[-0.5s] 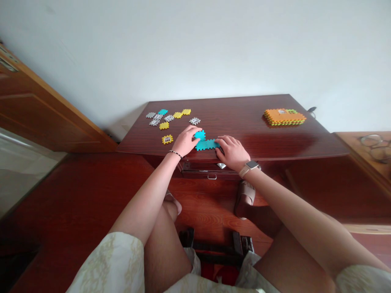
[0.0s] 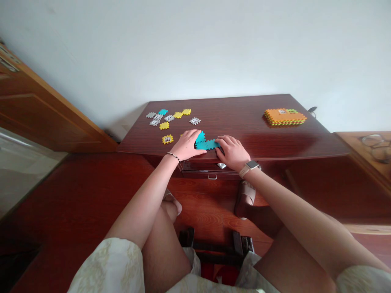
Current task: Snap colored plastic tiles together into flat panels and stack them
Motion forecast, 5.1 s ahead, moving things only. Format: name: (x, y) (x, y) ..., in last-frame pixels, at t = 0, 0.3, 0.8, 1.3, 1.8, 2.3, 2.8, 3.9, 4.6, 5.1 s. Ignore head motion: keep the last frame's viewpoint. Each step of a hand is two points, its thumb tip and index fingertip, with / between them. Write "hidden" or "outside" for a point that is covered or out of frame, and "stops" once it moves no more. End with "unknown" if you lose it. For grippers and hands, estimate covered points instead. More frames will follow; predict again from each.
left hand: (205, 151)/(204, 131) (204, 149)/(203, 131) (205, 150)/(204, 133) (205, 150)/(204, 135) (205, 150)/(205, 136) (205, 150)/(205, 137) (205, 150)/(207, 142) (202, 148)/(207, 143) (214, 152)/(215, 144) (222, 162)/(219, 144)

